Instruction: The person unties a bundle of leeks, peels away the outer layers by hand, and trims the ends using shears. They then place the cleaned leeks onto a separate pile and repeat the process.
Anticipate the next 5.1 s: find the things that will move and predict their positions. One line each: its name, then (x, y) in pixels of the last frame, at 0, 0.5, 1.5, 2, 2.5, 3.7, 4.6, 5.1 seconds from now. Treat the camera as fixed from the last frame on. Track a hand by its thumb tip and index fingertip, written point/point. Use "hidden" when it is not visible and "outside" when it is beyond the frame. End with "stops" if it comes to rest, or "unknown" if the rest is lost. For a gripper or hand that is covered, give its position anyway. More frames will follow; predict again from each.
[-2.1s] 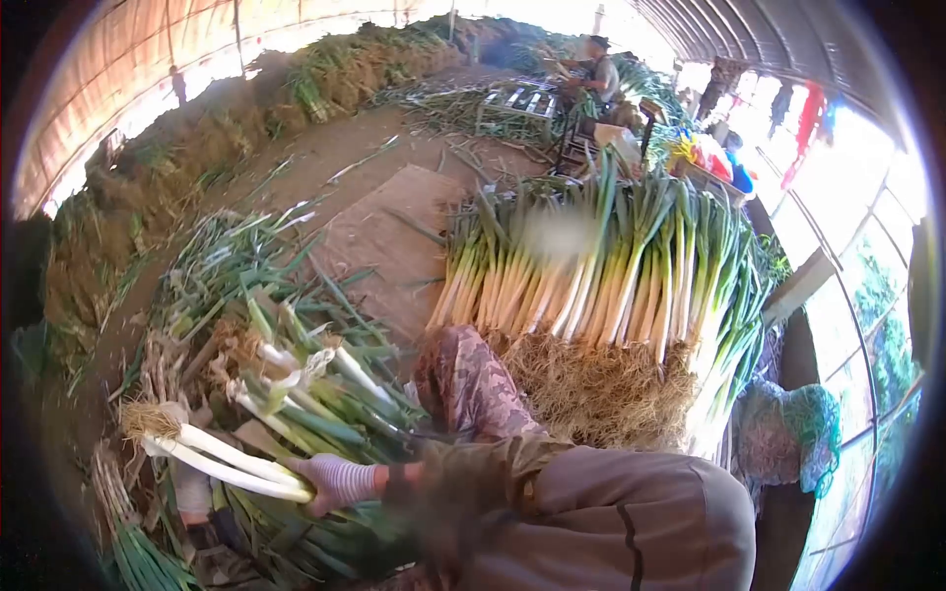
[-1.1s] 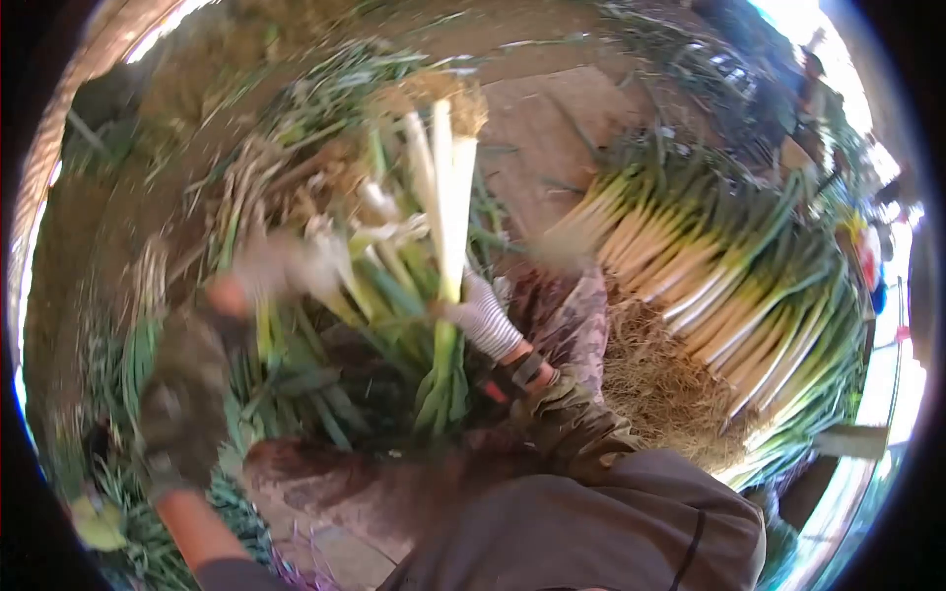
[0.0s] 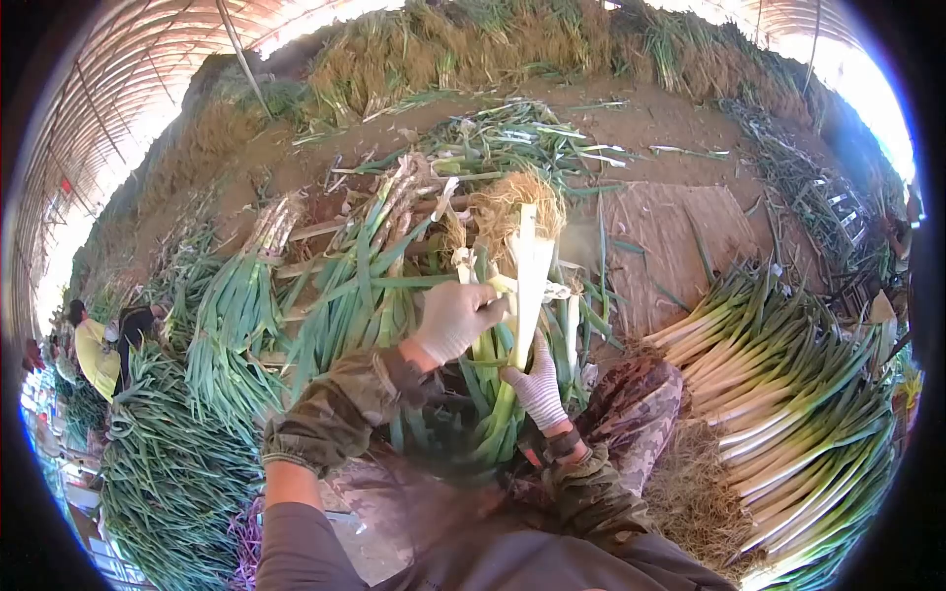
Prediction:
bunch of white-stemmed leeks: (528, 303) (542, 315) (523, 307) (518, 298) (526, 303) (502, 331) (407, 299) (443, 374)
left hand: (515, 305)/(510, 294) (406, 253)/(403, 266) (492, 285)/(492, 277) (499, 320)/(499, 309) (458, 280)/(452, 269) (367, 140)/(381, 168) (484, 360)/(486, 346) (451, 351)/(465, 322)
right hand: (502, 368)/(530, 326) (521, 360)/(528, 331) (518, 352)/(509, 332) (513, 355)/(507, 327) (526, 346)/(526, 314) (498, 377)/(487, 350) (452, 355)/(461, 320) (524, 227)/(478, 206)

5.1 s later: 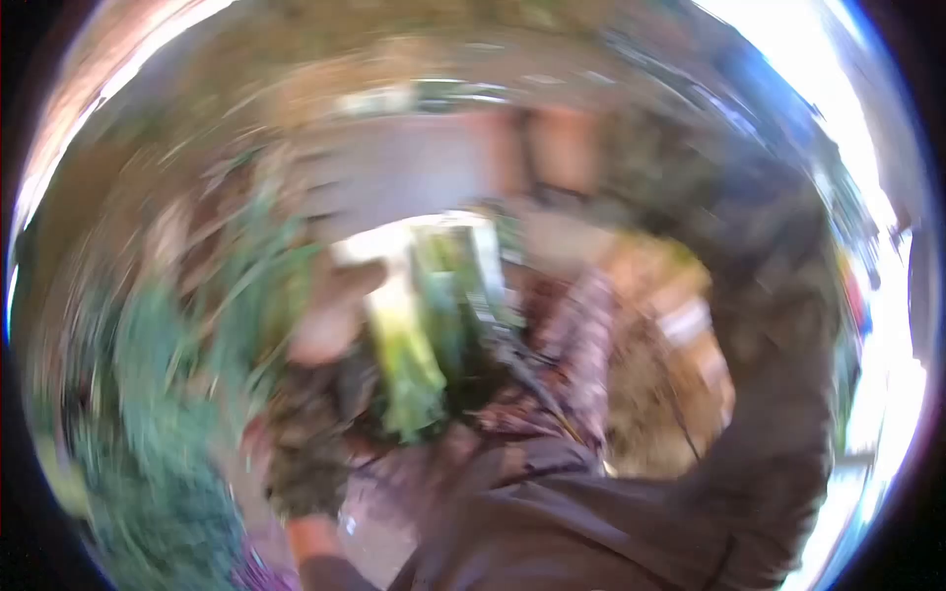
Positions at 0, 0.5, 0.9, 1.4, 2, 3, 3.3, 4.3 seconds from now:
bunch of white-stemmed leeks: (393, 307) (587, 36) (764, 351) (766, 330) hidden hidden hidden hidden
thick leek: hidden hidden hidden hidden (387, 262) (330, 296) (337, 294) (329, 291)
thin leek: hidden hidden hidden hidden hidden (386, 287) (372, 314) (367, 324)
left hand: (396, 278)/(400, 248) (276, 199)/(247, 160) (271, 253)/(256, 228) (400, 426)/(404, 412) (423, 327)/(411, 325) (346, 306)/(349, 311) (335, 312)/(360, 320) (349, 307)/(343, 302)
right hand: (445, 138)/(398, 121) (826, 217)/(835, 207) (740, 370)/(733, 373) (735, 357)/(750, 373) (520, 293)/(517, 283) (399, 324)/(413, 308) (393, 321)/(402, 315) (371, 343)/(375, 336)

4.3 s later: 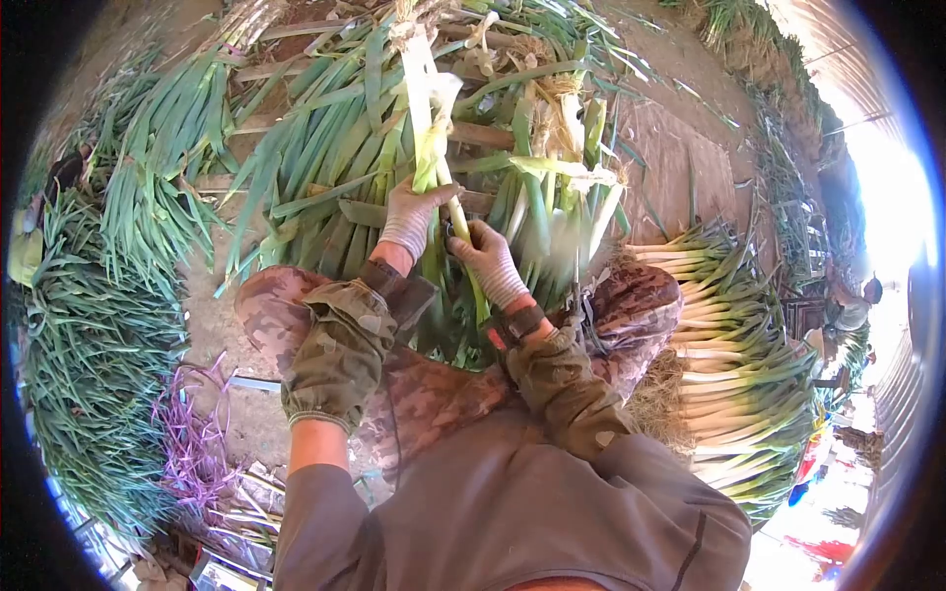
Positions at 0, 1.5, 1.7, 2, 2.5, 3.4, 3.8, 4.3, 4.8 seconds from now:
thick leek: (424, 155) (458, 148) (465, 144) (466, 163) (467, 204) (473, 204) (495, 211) (515, 200) (553, 193)
thin leek: (457, 214) (537, 183) (530, 186) (505, 193) (506, 217) (508, 211) (507, 207) (506, 201) (553, 189)
peeled outer leek leaf: hidden hidden hidden hidden hidden hidden hidden (488, 196) (369, 100)
left hand: (456, 189)/(448, 178) (468, 198)/(448, 193) (476, 195)/(466, 191) (482, 197)/(477, 202) (445, 130)/(436, 145) (467, 20)/(457, 9) (513, 157)/(511, 122) (516, 101)/(506, 96) outside
right hand: (452, 239)/(456, 232) (522, 216)/(521, 227) (507, 216)/(505, 228) (491, 213)/(483, 228) (490, 240)/(480, 236) (490, 257)/(501, 259) (503, 267)/(499, 253) (522, 286)/(495, 272) (545, 270)/(530, 279)

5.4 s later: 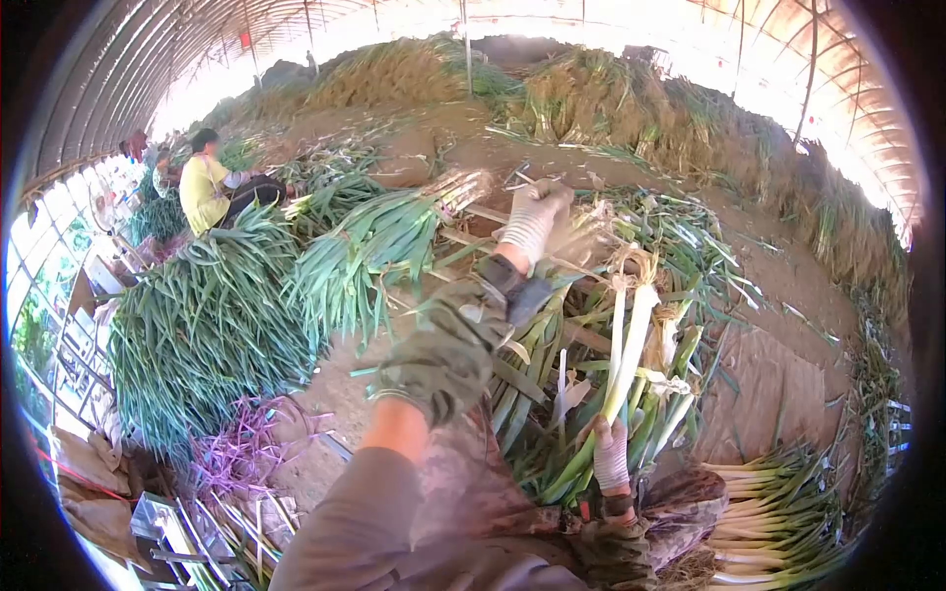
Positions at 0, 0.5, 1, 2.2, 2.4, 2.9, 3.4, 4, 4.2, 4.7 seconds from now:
thick leek: (624, 375) (574, 336) (584, 326) (817, 388) hidden hidden hidden hidden hidden hidden
thin leek: (613, 362) (586, 346) (598, 332) (678, 324) (567, 281) (518, 261) (228, 382) hidden hidden hidden
left hand: (580, 211)/(582, 214) (613, 263)/(617, 256) (623, 266)/(631, 258) (687, 320)/(691, 310) (598, 238)/(596, 235) (524, 235)/(510, 222) (273, 327)/(258, 315) (450, 413)/(451, 400) (589, 443)/(585, 443) (614, 388)/(609, 376)
right hand: (602, 413)/(594, 422) (582, 363)/(586, 356) (673, 320)/(683, 298) (890, 385)/(894, 376) unknown

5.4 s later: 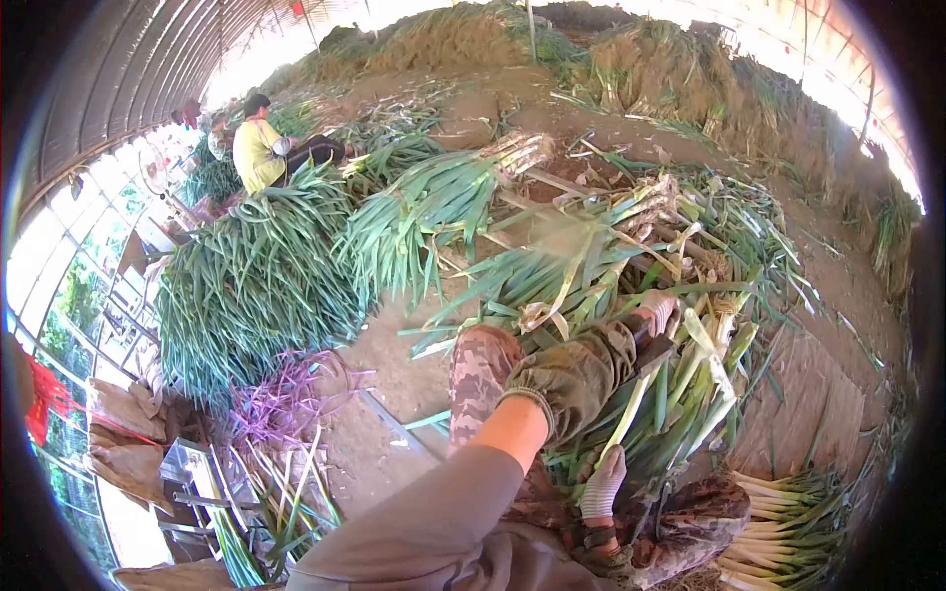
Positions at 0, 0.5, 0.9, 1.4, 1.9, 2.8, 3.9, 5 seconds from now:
slender leek with roots: (628, 418) (708, 433) (704, 454) (710, 452) (708, 444) (693, 416) (695, 411) (716, 379)
leek with loose outer leaves: hidden (735, 384) (735, 384) (735, 384) (714, 371) (670, 377) (673, 407) (714, 383)
left hand: (684, 287)/(681, 294) (677, 276)/(676, 240) (670, 406)/(661, 384) (629, 330)/(626, 313) (653, 379)/(647, 356) (636, 399)/(637, 380) (671, 332)/(671, 316) (752, 307)/(750, 304)
right hand: (619, 444)/(602, 450) (691, 448)/(673, 445) (691, 466)/(675, 463) (694, 463)/(679, 462) (679, 451)/(670, 454) (658, 419)/(658, 413) (654, 423)/(650, 423) (708, 366)/(702, 357)

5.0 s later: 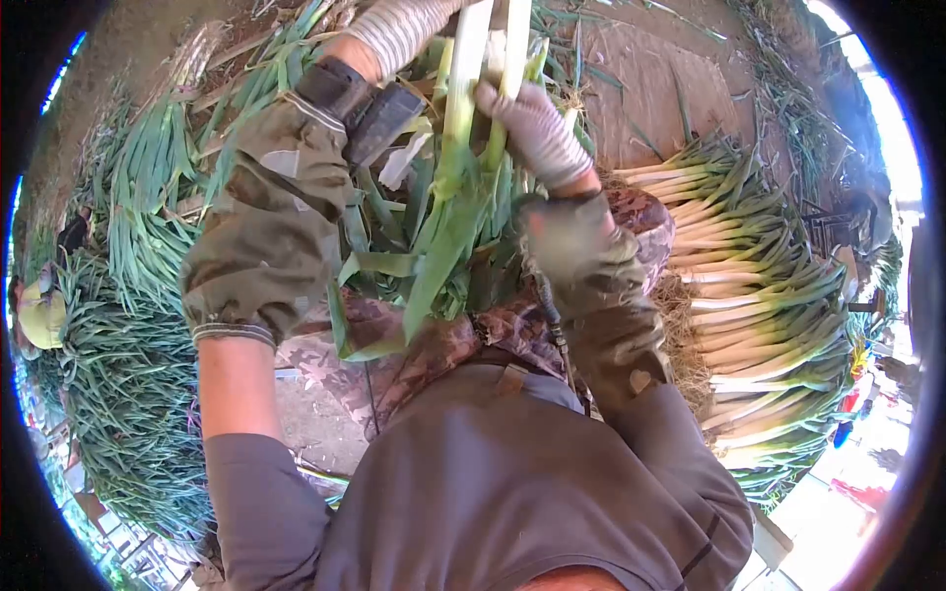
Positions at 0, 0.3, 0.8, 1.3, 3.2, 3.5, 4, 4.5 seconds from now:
slender leek with roots: (506, 96) (507, 95) (577, 53) (563, 48) hidden hidden hidden hidden
leek with loose outer leaves: (461, 103) (467, 106) (542, 64) (540, 58) hidden hidden hidden hidden
left hand: outside (495, 37)/(486, 25) (445, 178)/(443, 155) (475, 147)/(461, 79) (378, 198)/(379, 178) (446, 193)/(423, 188) (431, 156)/(425, 146) (452, 144)/(442, 130)
right hand: (480, 88)/(468, 83) (488, 51)/(476, 47) outside (537, 24)/(534, 20) (721, 212)/(728, 205) (503, 244)/(523, 228) (568, 210)/(570, 215) (508, 170)/(517, 150)

